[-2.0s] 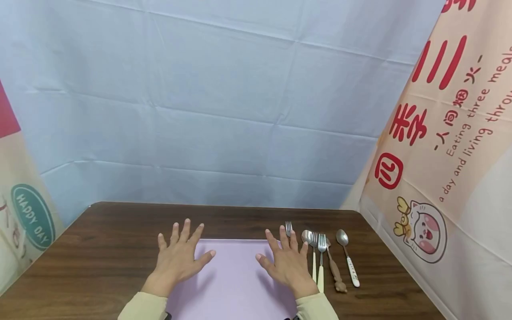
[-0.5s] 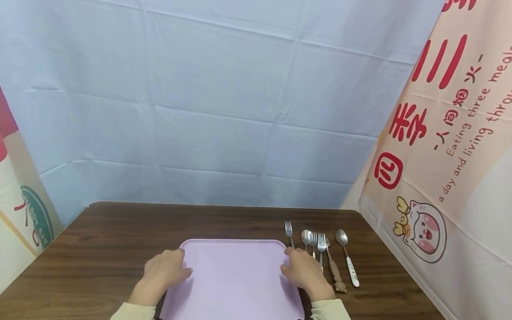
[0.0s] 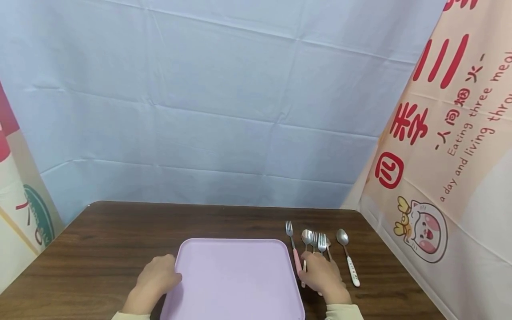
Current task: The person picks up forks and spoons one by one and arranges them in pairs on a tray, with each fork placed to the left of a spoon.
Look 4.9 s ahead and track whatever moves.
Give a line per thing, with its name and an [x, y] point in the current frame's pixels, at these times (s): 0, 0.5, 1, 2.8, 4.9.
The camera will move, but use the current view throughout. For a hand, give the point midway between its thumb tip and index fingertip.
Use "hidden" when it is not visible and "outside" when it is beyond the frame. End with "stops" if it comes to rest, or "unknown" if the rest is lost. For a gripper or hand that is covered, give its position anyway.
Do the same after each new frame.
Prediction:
fork with thick cream handle: [322, 246] [322, 246] [319, 260] [318, 261] [258, 255]
left hand: [181, 274] [175, 283] [171, 286] unknown
right hand: [307, 266] [318, 269] [324, 277] [328, 278] [272, 273]

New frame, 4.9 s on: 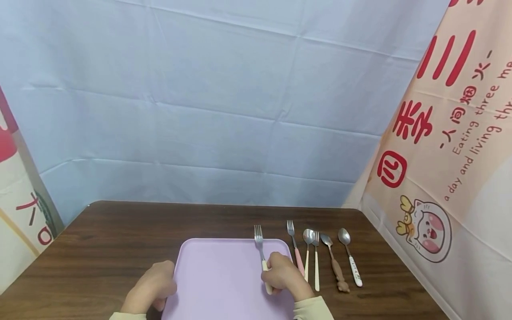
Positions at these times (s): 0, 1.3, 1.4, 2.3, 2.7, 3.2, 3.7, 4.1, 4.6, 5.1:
fork with thick cream handle: [263, 259] [210, 272] [207, 272] [193, 277] stops
right hand: [274, 273] [220, 293] [216, 296] [198, 300] [196, 298] [194, 298] [194, 299] [196, 289] [201, 291] [214, 288]

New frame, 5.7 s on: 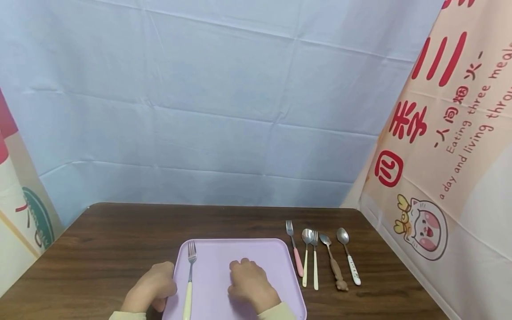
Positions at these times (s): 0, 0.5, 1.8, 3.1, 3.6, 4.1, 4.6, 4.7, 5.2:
right hand: [240, 282] [258, 272] [298, 268] [316, 273] stops

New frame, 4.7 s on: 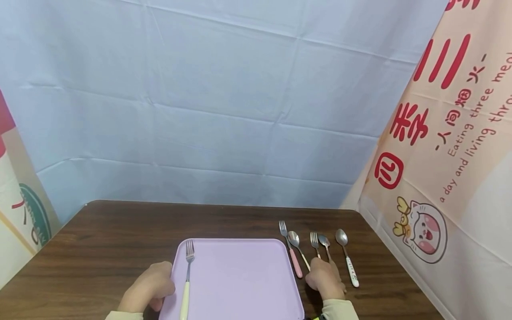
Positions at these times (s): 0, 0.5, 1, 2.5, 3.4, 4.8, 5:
spoon with cream handle: [304, 259] [305, 259] [308, 263] [307, 264] [310, 260] [275, 263] [270, 264]
right hand: [316, 276] [318, 275] [320, 278] [321, 277] [323, 271] [288, 275] [282, 276]

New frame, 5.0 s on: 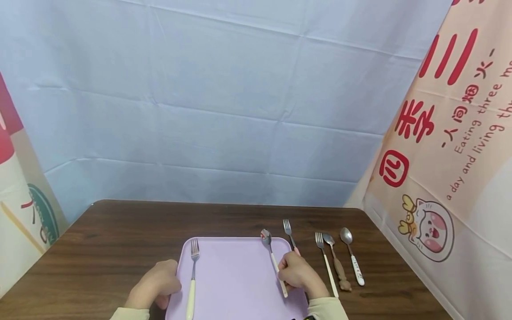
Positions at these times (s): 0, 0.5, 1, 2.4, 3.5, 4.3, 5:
spoon with cream handle: [274, 262] [260, 265] [246, 269] [215, 276] [210, 278] stops
right hand: [287, 274] [272, 278] [259, 283] [226, 291] [218, 296] [217, 295] [211, 290]

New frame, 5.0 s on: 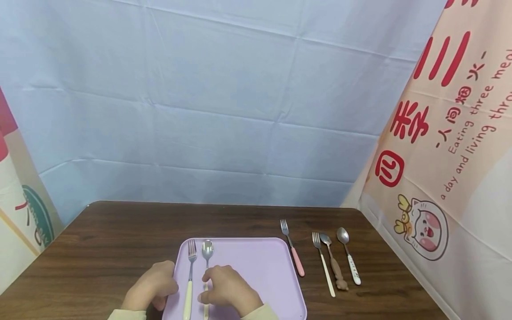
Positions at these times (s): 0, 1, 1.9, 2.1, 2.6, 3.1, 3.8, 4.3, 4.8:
right hand: [208, 290] [217, 291] [249, 278] [256, 275] [274, 268] [291, 264] [302, 265] [303, 265] [310, 267]

